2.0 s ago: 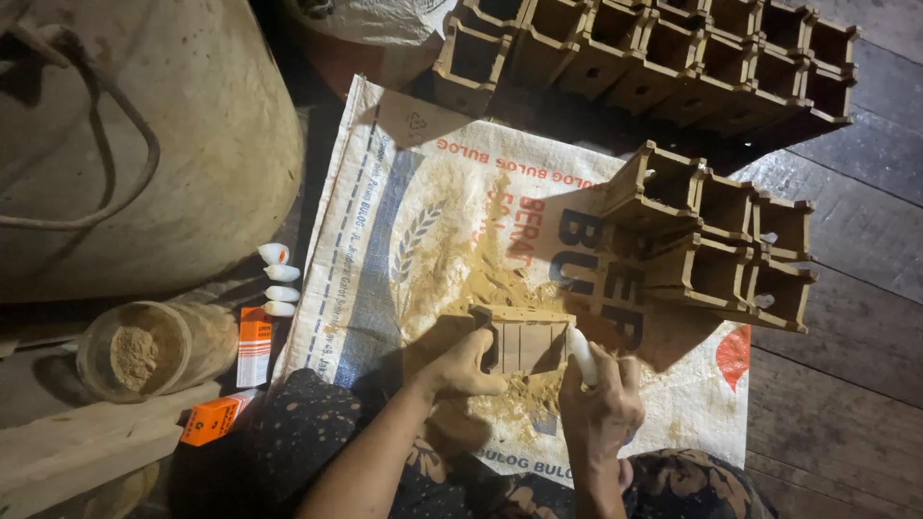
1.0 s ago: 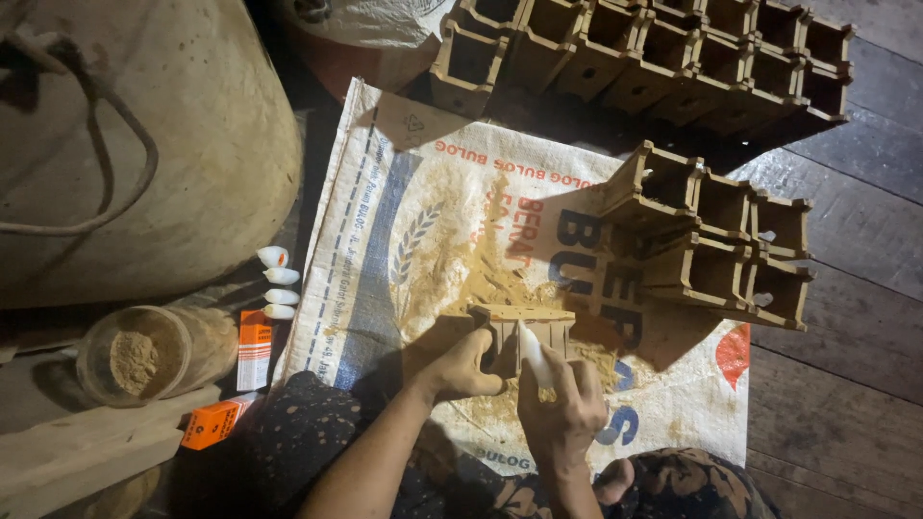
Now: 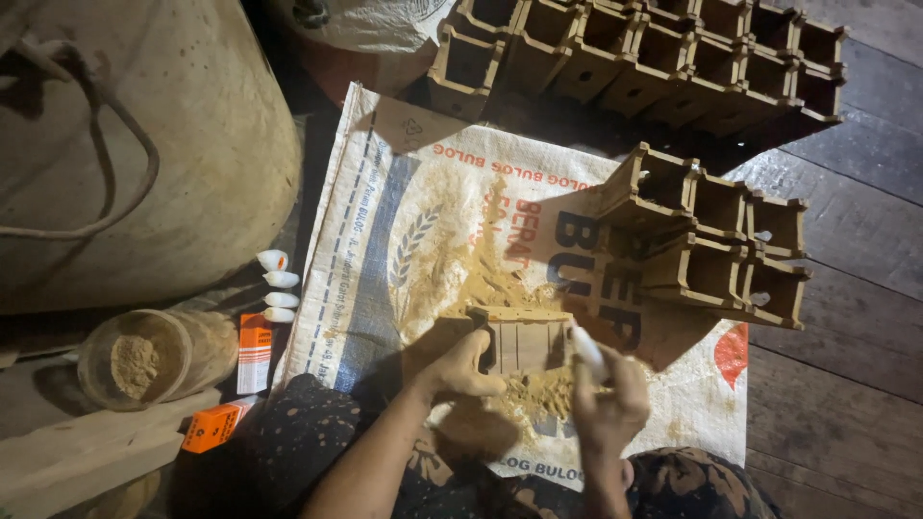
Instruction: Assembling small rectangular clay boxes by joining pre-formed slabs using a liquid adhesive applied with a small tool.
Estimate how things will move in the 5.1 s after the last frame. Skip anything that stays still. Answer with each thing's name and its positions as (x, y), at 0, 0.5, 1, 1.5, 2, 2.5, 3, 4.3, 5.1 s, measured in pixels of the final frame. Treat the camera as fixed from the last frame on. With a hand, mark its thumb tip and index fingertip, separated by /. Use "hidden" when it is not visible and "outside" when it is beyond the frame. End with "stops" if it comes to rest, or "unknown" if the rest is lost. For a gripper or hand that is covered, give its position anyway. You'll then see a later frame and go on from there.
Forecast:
small brown rectangular box with grooved sides: (524, 342) (514, 321) (511, 315) (496, 306) (449, 269) (499, 331) (513, 350) (464, 302) (498, 337)
small white glue bottle: (588, 352) (673, 367) (679, 372) stops
left hand: (498, 387)/(497, 359) (509, 381)/(486, 343) (507, 375)/(481, 338) (503, 350)/(475, 313) (472, 324)/(454, 293) (465, 354)/(452, 308) (462, 327)/(470, 318) (459, 305)/(448, 294) (489, 347)/(440, 346)
right hand: (588, 356)/(600, 352) (659, 370)/(687, 369) (597, 370)/(582, 367) (554, 381)/(551, 370) (582, 372)/(586, 360) (525, 371)/(542, 347) (552, 377)/(537, 384) (499, 339)/(507, 327) (528, 352)/(546, 329)

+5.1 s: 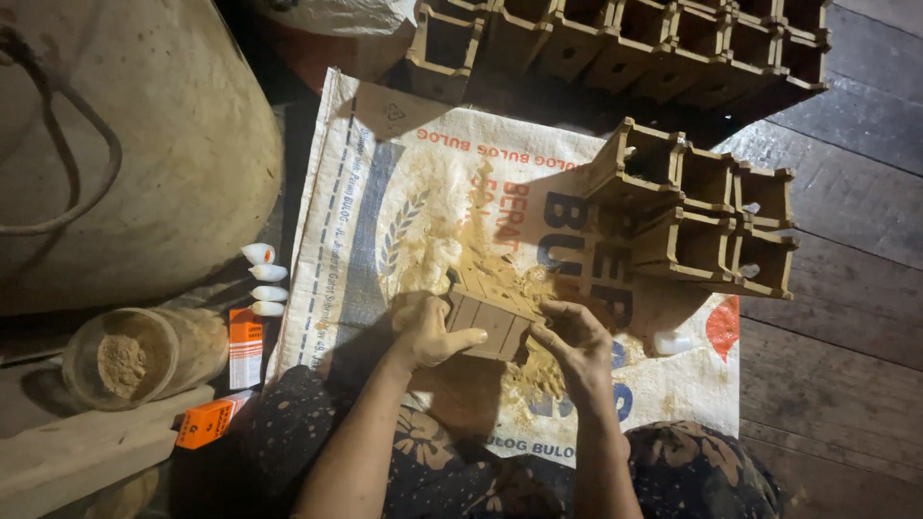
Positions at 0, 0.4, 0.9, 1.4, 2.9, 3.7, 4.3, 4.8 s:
left hand: (482, 327)/(432, 327) (492, 336)/(437, 332) (482, 340)/(459, 337) (489, 327)/(444, 331) (483, 329)/(449, 324) (495, 332)/(452, 331) (495, 345)/(475, 344) (491, 338)/(456, 340)
right hand: (520, 329)/(537, 306) (519, 334)/(537, 315) (526, 337)/(540, 312) (551, 313)/(552, 302) (544, 305)/(548, 291) (548, 327)/(550, 328) (513, 319)/(526, 315) (523, 329)/(539, 307)

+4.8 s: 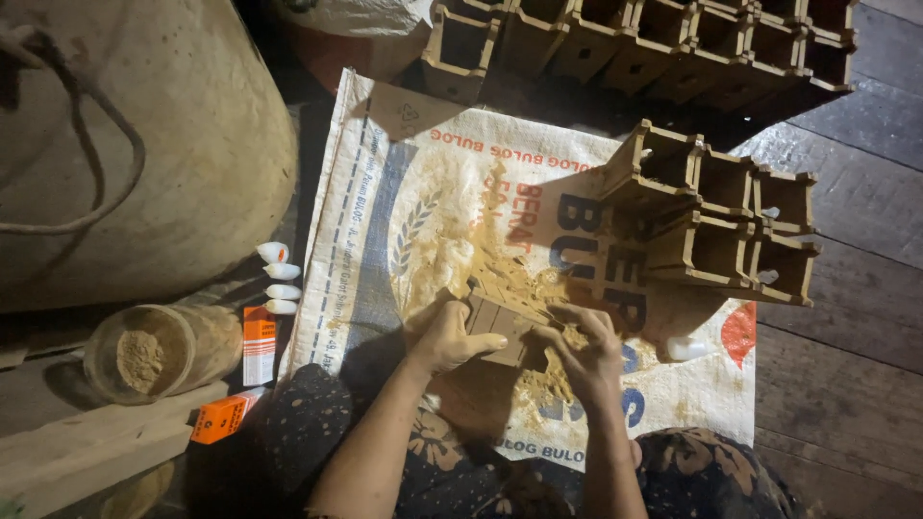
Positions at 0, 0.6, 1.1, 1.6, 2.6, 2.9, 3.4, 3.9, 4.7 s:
small brown rectangular box with grooved sides: (506, 324) (511, 329) (492, 300) (512, 315) (513, 324) (513, 316) (514, 328) (513, 330) (517, 320)
left hand: (501, 340)/(466, 341) (508, 350)/(479, 346) (485, 310)/(449, 313) (504, 341)/(471, 339) (524, 355)/(482, 347) (501, 337)/(485, 334) (510, 353)/(493, 352) (511, 354)/(484, 357) (506, 344)/(497, 335)
right hand: (534, 331)/(550, 309) (540, 311)/(546, 298) (576, 358)/(591, 345) (577, 336)/(583, 334) (553, 301)/(552, 300) (589, 359)/(594, 339) (556, 325)/(556, 325) (505, 316)/(525, 307) (589, 348)/(593, 344)

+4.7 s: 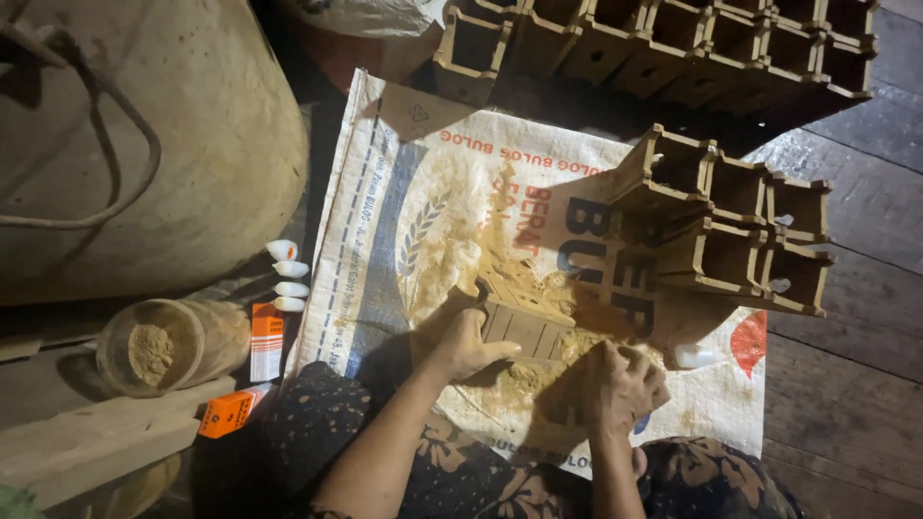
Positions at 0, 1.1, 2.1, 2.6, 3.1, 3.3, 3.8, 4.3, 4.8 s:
small brown rectangular box with grooved sides: (524, 324) (518, 329) (516, 313) (516, 307) (523, 330) (517, 329) (518, 328) (517, 328) (517, 320)
left hand: (512, 349)/(503, 339) (510, 355)/(501, 337) (504, 338)/(498, 326) (502, 342)/(493, 329) (507, 362)/(497, 360) (496, 362)/(498, 349) (513, 362)/(500, 346) (503, 367)/(508, 335) (505, 351)/(491, 336)
right hand: (595, 353)/(599, 349) (491, 339)/(495, 299) (586, 339)/(588, 337) (567, 362)/(566, 359) (538, 315)/(547, 324) (509, 313)/(512, 313) (492, 351)/(493, 321) (505, 347)/(497, 313) (558, 363)/(554, 364)

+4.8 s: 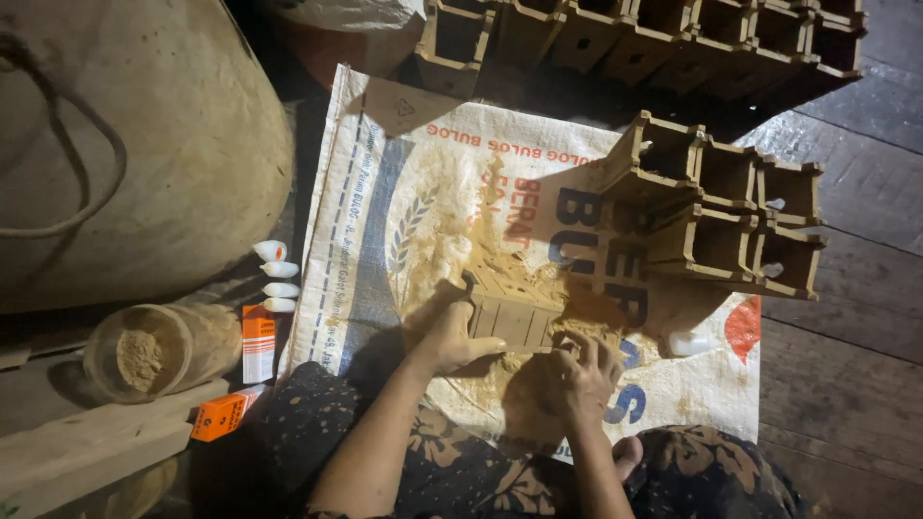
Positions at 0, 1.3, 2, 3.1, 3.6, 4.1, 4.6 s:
left hand: (501, 347)/(486, 331) (499, 359)/(489, 352) (508, 363)/(495, 356) (504, 358)/(495, 346) (503, 364)/(501, 353) (502, 356)/(490, 351) (503, 357)/(497, 347)
right hand: (556, 357)/(552, 358) (543, 336)/(566, 309) (530, 331)/(549, 304) (557, 328)/(557, 324) (528, 321)/(542, 313) (561, 310)/(561, 304) (578, 332)/(578, 339)

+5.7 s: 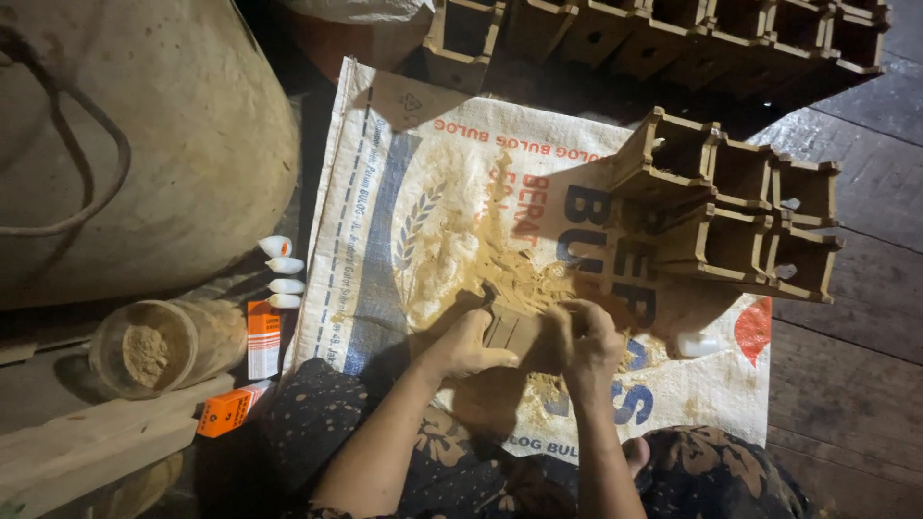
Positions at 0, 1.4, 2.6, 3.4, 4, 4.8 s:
small brown rectangular box with grooved sides: (521, 327) (512, 317) (517, 322) (527, 310) stops
small white glue bottle: (699, 345) (699, 345) (699, 345) (699, 349) (647, 328) (523, 325)
left hand: (513, 360)/(502, 353) (501, 349)/(497, 341) (511, 357)/(493, 359) (520, 348)/(503, 344) stops
right hand: (550, 308)/(563, 303) (504, 332)/(512, 298) (539, 304)/(549, 288) (712, 342)/(737, 357) (634, 339)/(651, 327) (528, 338)/(543, 319)

